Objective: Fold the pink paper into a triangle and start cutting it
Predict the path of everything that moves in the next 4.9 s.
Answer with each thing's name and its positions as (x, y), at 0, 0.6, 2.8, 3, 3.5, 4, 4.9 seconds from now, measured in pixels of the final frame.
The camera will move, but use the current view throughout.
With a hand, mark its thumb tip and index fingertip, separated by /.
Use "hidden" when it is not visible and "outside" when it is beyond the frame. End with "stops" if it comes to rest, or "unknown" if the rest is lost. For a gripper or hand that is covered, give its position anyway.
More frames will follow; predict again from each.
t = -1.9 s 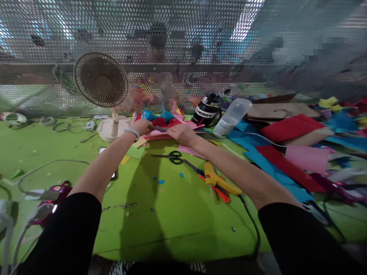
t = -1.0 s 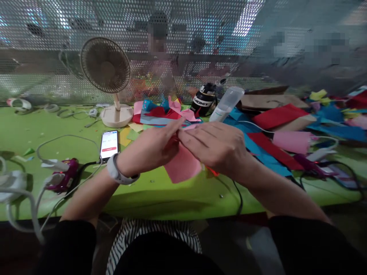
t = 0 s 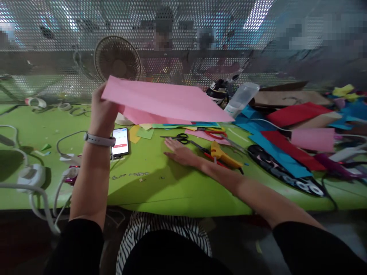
large pink paper sheet: (163, 102) (168, 88) (203, 139) (191, 163) (175, 167) (171, 154) (169, 153)
left hand: (128, 84)/(128, 87) (138, 104)/(139, 106) (138, 141)/(144, 138) (127, 153)/(135, 149) (124, 171)/(137, 166) (189, 171)/(181, 168) (171, 158)/(165, 154)
right hand: (163, 154)/(163, 142) (174, 172)/(166, 157) unknown

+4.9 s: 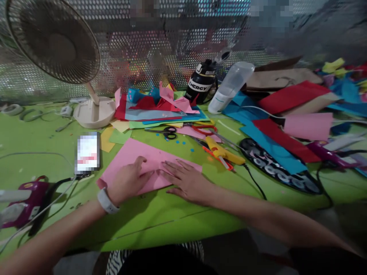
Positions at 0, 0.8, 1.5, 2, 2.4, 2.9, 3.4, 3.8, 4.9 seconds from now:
large pink paper sheet: (150, 164) (149, 171) (150, 170) (150, 170) (151, 170) (141, 168) (141, 171) (140, 172) (142, 178)
left hand: (152, 171)/(145, 166) (142, 171)/(143, 163) (142, 171)/(143, 161) (141, 171)/(143, 161) (142, 171)/(144, 162) (170, 219)/(167, 182) (172, 234)/(167, 183) (175, 237)/(170, 185) (133, 265)/(127, 207)
right hand: (167, 193)/(159, 172) (179, 163)/(180, 153) (167, 210)/(159, 178) (168, 209)/(160, 177) (167, 208)/(160, 178) (166, 206)/(162, 180) (171, 212)/(163, 175) (189, 206)/(183, 172) (189, 212)/(184, 178)

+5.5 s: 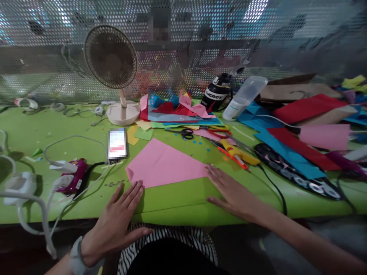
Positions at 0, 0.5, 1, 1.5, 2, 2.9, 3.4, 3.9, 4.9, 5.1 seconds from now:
large pink paper sheet: (161, 165) (162, 165) (166, 162) (172, 156) (171, 158) (169, 167) (172, 160) (174, 158) (172, 156) (173, 155)
left hand: (148, 231)/(147, 189) (150, 207)/(145, 184) (175, 200)/(171, 173) (168, 172)/(174, 165) (162, 134)/(158, 140) unknown
right hand: (207, 199)/(204, 170) (202, 173)/(202, 161) (196, 170)/(191, 157) (205, 150)/(194, 147) (192, 163)/(186, 161) (194, 172)/(177, 169) (193, 173)/(180, 168) (192, 164)/(189, 168) (185, 156)/(194, 161) (185, 156)/(193, 160)

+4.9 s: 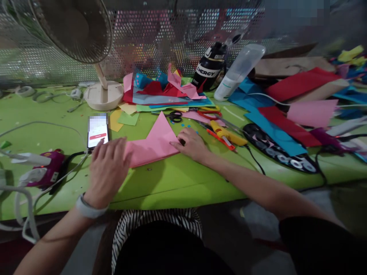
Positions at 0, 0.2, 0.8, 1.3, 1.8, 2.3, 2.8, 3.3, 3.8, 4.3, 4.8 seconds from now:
left hand: (139, 157)/(132, 143) (168, 185)/(160, 153) (169, 186)/(159, 154) (170, 187)/(159, 156) (178, 196)/(163, 162) (177, 194)/(156, 158) (176, 193)/(154, 158) (175, 191)/(153, 158) (174, 191)/(152, 157) (154, 195)/(135, 166) (163, 159)/(157, 161)
right hand: (171, 141)/(180, 146) (170, 141)/(179, 145) (175, 138)/(182, 142) (170, 161)/(161, 147) (167, 182)/(156, 156) (167, 182)/(155, 155) (167, 184)/(154, 159) (166, 183)/(154, 159) (181, 171)/(170, 148) (182, 169)/(172, 147) (176, 171)/(172, 157)

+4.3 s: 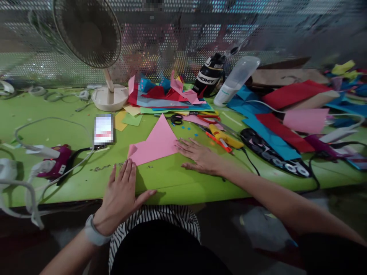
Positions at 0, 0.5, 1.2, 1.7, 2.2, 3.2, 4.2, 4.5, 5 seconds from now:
large pink paper sheet: (157, 144) (162, 142) (164, 140) (164, 143) (161, 147) (164, 138) stops
yellow glue gun: (224, 137) (224, 137) (224, 137) (224, 137) (224, 137) (224, 137) (219, 132) (226, 131) (242, 130)
left hand: (155, 190)/(137, 163) (164, 157)/(158, 159) (165, 162)/(158, 161) (166, 162)/(150, 164) (136, 167)/(118, 172) (164, 155)/(162, 140) (160, 158)/(160, 142) stops
right hand: (182, 168)/(173, 147) (175, 169)/(172, 156) (166, 162)/(178, 158) (178, 162)/(191, 155) (179, 162)/(190, 156) (184, 154)/(188, 155) (226, 141)/(221, 134) (238, 136)/(231, 130) (245, 135)/(239, 128)

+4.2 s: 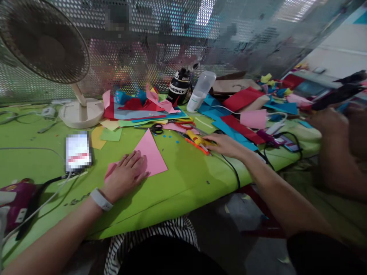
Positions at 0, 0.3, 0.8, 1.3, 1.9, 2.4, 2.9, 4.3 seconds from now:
yellow glue gun: (198, 139) (203, 138) (215, 136) stops
orange-handled scissors: (192, 143) (192, 143) (192, 143) (191, 141) (175, 150) (176, 161) (176, 164) (164, 173)
right hand: (205, 146)/(199, 140) (214, 141)/(206, 136) (218, 139)/(212, 133) (199, 144)/(197, 139) (176, 150)/(182, 150) (176, 161)/(182, 159) (175, 164)/(181, 159) (170, 174)/(170, 167)

